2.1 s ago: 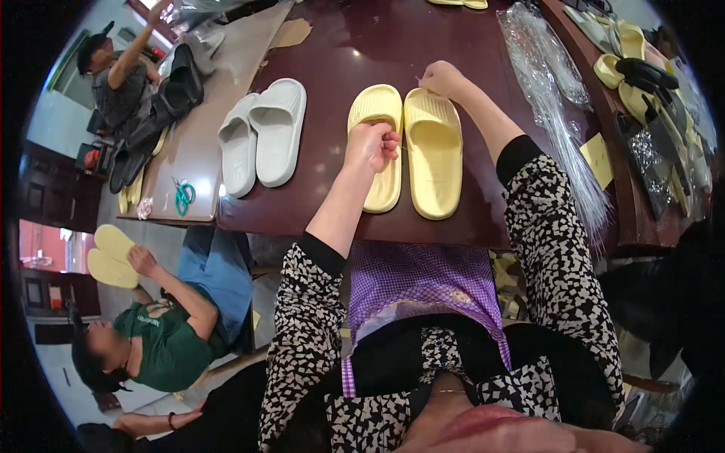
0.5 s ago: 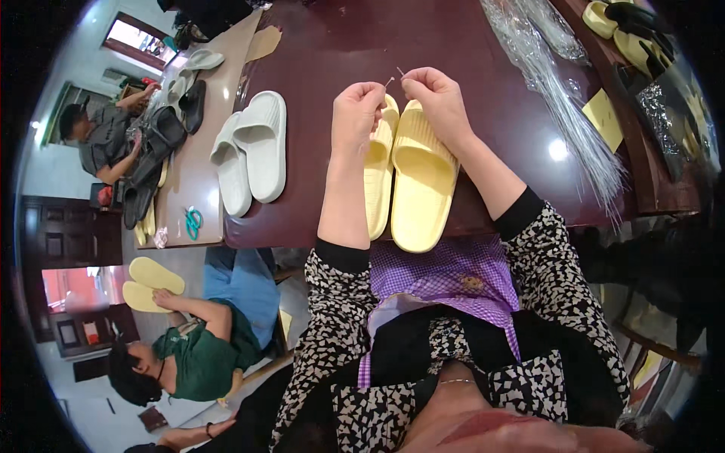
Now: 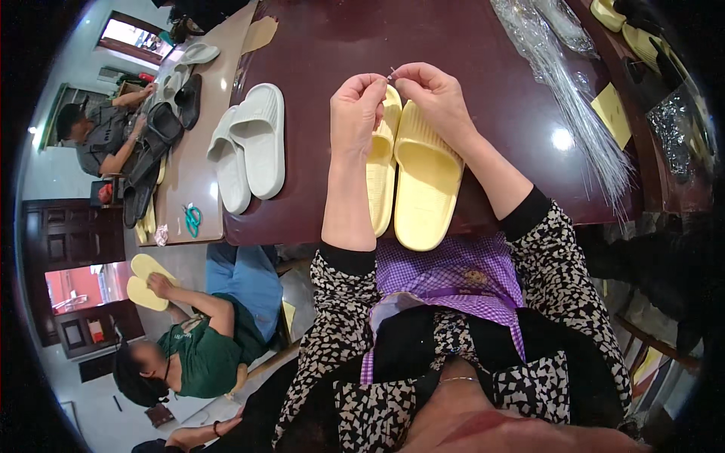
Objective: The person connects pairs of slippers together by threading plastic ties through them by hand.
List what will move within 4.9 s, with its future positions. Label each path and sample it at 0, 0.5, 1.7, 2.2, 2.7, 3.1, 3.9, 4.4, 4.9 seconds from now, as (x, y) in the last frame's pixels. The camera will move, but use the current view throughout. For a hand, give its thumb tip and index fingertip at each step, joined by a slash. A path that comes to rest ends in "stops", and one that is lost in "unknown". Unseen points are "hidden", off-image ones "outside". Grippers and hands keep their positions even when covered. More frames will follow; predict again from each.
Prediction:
yellow slipper: (381, 162) (379, 166) (374, 167) (392, 156) (374, 157) (374, 157) (374, 157) (436, 138) hidden
yellow slipper: (428, 172) (428, 173) (425, 175) (428, 169) (425, 170) (425, 170) (440, 171) (485, 97) hidden
white slipper: (229, 160) (229, 160) (229, 160) (229, 160) (229, 160) (229, 160) (267, 112) (288, 122) (280, 132)
white slipper: (262, 139) (262, 139) (262, 139) (262, 139) (262, 139) (262, 139) (323, 120) (348, 126) (338, 135)
thin clear plastic tie: (391, 75) (397, 75) (387, 90) (387, 77) hidden hidden hidden hidden hidden
left hand: (380, 79)/(384, 81) (393, 84)/(395, 85) (382, 90)/(384, 92) (376, 82)/(378, 76) (223, 251)/(171, 268) (203, 355)/(178, 409) (304, 117)/(285, 110) (316, 117)/(302, 122) (308, 127)/(296, 132)
right hand: (402, 82)/(396, 76) (402, 83)/(399, 80) (394, 95)/(394, 95) (406, 82)/(400, 77) (408, 80)/(400, 73) (407, 80)/(399, 75) (420, 193)/(414, 168) (448, 114)/(444, 85) unknown

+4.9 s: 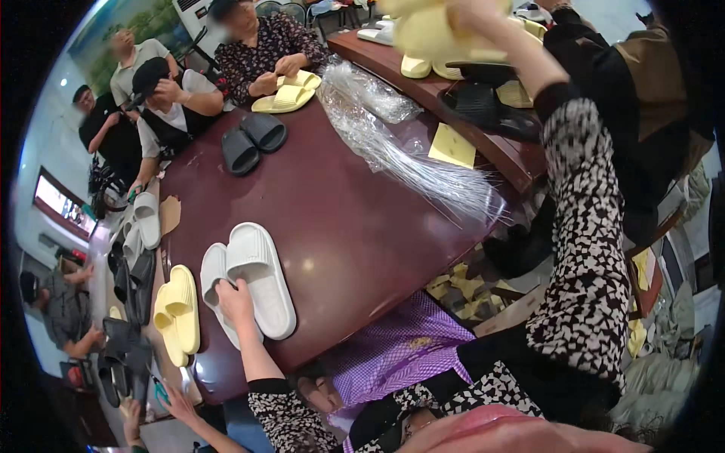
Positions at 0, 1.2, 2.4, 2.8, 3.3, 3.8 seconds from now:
white slipper: (219, 289) (285, 285) stops
white slipper: (261, 279) (324, 261) stops
thin clear plastic tie: hidden (395, 177) hidden (234, 318) (322, 294) (342, 323)
left hand: (237, 279)/(230, 285) (340, 234)/(334, 220) (250, 272)/(249, 272) (231, 351)/(229, 352) (294, 334)/(289, 329) (315, 336)/(308, 327)
right hand: (448, 16)/(443, 3) (396, 182)/(394, 179) (391, 142)/(382, 134) (399, 138)/(390, 130) (341, 248)/(318, 241) (363, 266)/(353, 262)

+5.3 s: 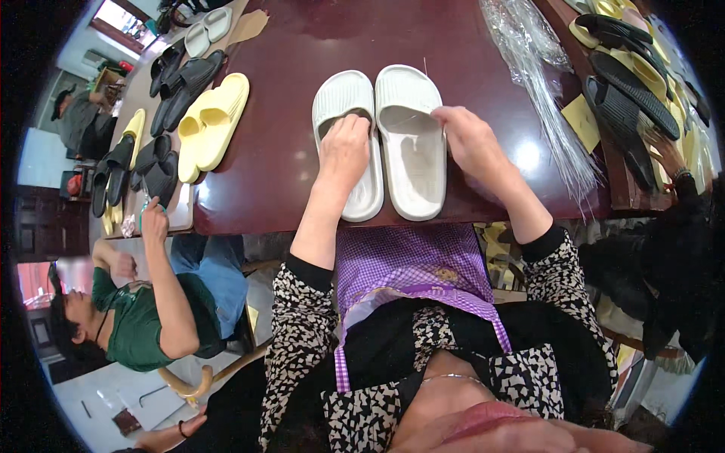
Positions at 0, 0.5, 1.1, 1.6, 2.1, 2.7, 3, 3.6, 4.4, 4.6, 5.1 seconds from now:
white slipper: (347, 138) (347, 138) (347, 138) (347, 138) (336, 171) (338, 172) (338, 173) (339, 171) (337, 171) (330, 169) (329, 161)
white slipper: (410, 139) (410, 139) (410, 139) (410, 139) (390, 157) (392, 162) (391, 162) (391, 159) (388, 155) (387, 152) (389, 148)
yellow slipper: (195, 136) (195, 136) (195, 136) (195, 136) (195, 136) (195, 136) (195, 136) (195, 136) (195, 136) (195, 136) (212, 136)
yellow slipper: (222, 120) (222, 120) (222, 120) (222, 120) (222, 120) (222, 120) (222, 120) (222, 120) (222, 120) (222, 120) (250, 123)
thin clear plastic tie: (402, 122) (415, 60) (331, 83) (365, 55) (346, 74) (333, 89) (332, 92) (333, 90) (332, 83) (338, 92) (340, 91)
left hand: (364, 131)/(365, 130) (357, 126)/(360, 121) (351, 131)/(353, 124) (334, 126)/(334, 115) (344, 91)/(345, 89) (322, 89)/(325, 89) (323, 92)/(325, 91) (324, 93)/(326, 91) (318, 86)/(317, 80) (280, 97)/(277, 89) (232, 131)/(227, 131)
right hand: (450, 123)/(438, 106) (415, 69)/(421, 67) (346, 81)/(342, 83) (371, 67)/(370, 66) (351, 77)/(346, 75) (344, 94)/(344, 93) (345, 95)/(342, 94) (344, 92)/(341, 90) (351, 79)/(349, 74) (378, 98)/(375, 92) (373, 162)/(373, 135)

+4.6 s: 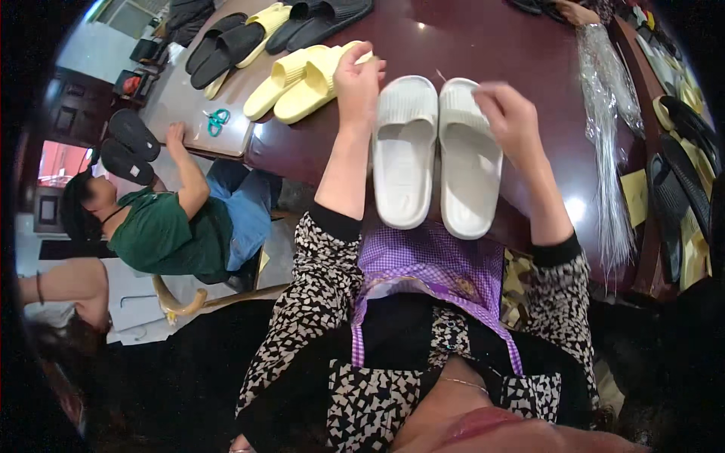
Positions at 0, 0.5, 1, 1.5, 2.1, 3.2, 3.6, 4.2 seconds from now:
white slipper: (404, 151) (405, 142) (467, 161) hidden hidden hidden hidden hidden
white slipper: (469, 156) (470, 153) (520, 134) hidden hidden hidden hidden hidden
yellow slipper: (281, 83) (290, 76) (326, 67) (340, 63) (371, 81) (371, 92) stops
yellow slipper: (317, 85) (333, 76) (366, 78) (379, 75) (421, 101) (424, 91) stops
thin clear plastic tie: hidden hidden hidden hidden hidden hidden (542, 108) (399, 91)
left hand: (377, 59)/(377, 50) (312, 78)/(306, 76) (345, 63)/(338, 62) (359, 59)/(354, 59) (396, 78)/(388, 78) (495, 115)/(496, 99) (538, 111)/(536, 112) (356, 105)/(359, 103)
right hand: (480, 99)/(478, 92) (449, 161)/(459, 134) (486, 130)/(493, 124) unknown

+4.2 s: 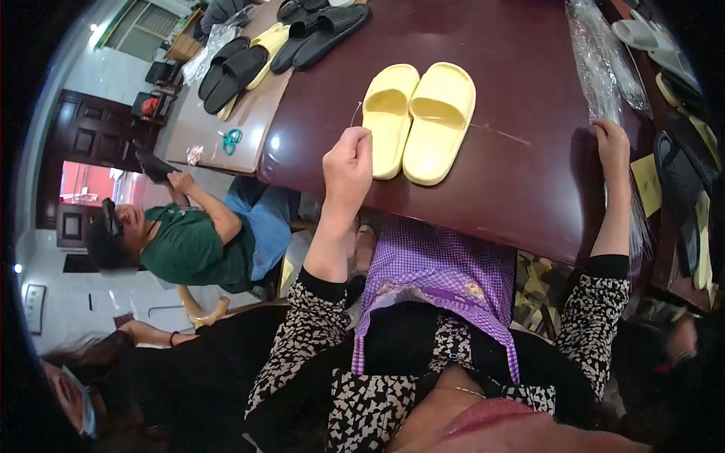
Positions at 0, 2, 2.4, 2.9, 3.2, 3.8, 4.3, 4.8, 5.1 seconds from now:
yellow slipper: (386, 118) (386, 118) (386, 118) (386, 118) (386, 118) (386, 118) (386, 118) (429, 134) (426, 136)
thin clear plastic tie: (408, 120) hidden (393, 170) (410, 196) (405, 198) (412, 167) (428, 121) (506, 71) (454, 45)
left hand: (367, 138)/(369, 135) (382, 172)/(382, 163) (377, 179)/(380, 170) (393, 196)/(395, 187) (389, 200)/(391, 193) (395, 173)/(396, 169) (415, 121)/(413, 121) (468, 144)/(465, 144) (461, 137)/(459, 136)
right hand: (599, 125)/(599, 121) (407, 154)/(414, 150) (427, 165)/(422, 159) (434, 197)/(432, 190) (426, 198)/(431, 197) (435, 173)/(436, 170) (445, 114)/(445, 109) (511, 80)/(519, 84) (464, 57)/(467, 54)

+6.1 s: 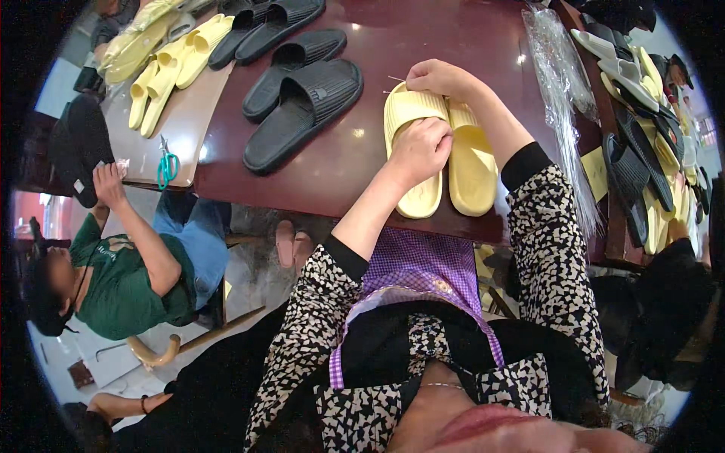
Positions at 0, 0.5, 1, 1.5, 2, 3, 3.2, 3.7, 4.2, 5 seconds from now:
yellow slipper: (416, 147) (416, 147) (422, 146) (428, 156) (422, 159) stops
thin clear plastic tie: (397, 79) (398, 71) (427, 62) (435, 76) (426, 83) (427, 85) stops
left hand: (449, 138)/(448, 136) (447, 136)/(446, 133) (415, 84)/(413, 77) (425, 72)/(425, 70) (420, 84)/(421, 82) stops
right hand: (411, 87)/(409, 88) (409, 78)/(410, 80) (437, 70)/(432, 72) (440, 85)/(433, 87) (433, 95)/(426, 97) (432, 95)/(426, 99) (432, 96)/(426, 100) (431, 97)/(426, 102) (431, 97)/(426, 102) (434, 97)/(431, 105)

